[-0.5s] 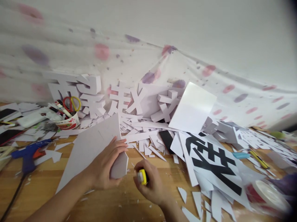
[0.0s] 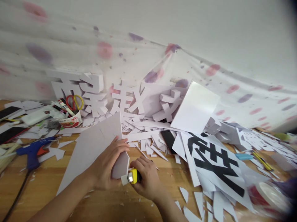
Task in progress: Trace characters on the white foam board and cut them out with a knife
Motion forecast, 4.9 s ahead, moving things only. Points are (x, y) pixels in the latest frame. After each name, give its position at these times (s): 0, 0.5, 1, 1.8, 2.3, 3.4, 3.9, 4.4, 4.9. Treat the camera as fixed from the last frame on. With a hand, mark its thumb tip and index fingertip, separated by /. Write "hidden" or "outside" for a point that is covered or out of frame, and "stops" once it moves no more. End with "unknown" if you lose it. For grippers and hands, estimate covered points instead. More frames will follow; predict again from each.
yellow and black utility knife: (134, 176) (134, 177) (134, 177) (135, 174) (137, 170) (136, 170) (136, 170) (135, 168) (137, 164)
right hand: (131, 176)/(130, 171) (131, 177)/(129, 172) (131, 176)/(129, 173) (135, 175)/(132, 172) (138, 171)/(134, 166) (137, 171)/(134, 168) (136, 170)/(134, 167) (136, 168)/(134, 165) (136, 167)/(134, 163)

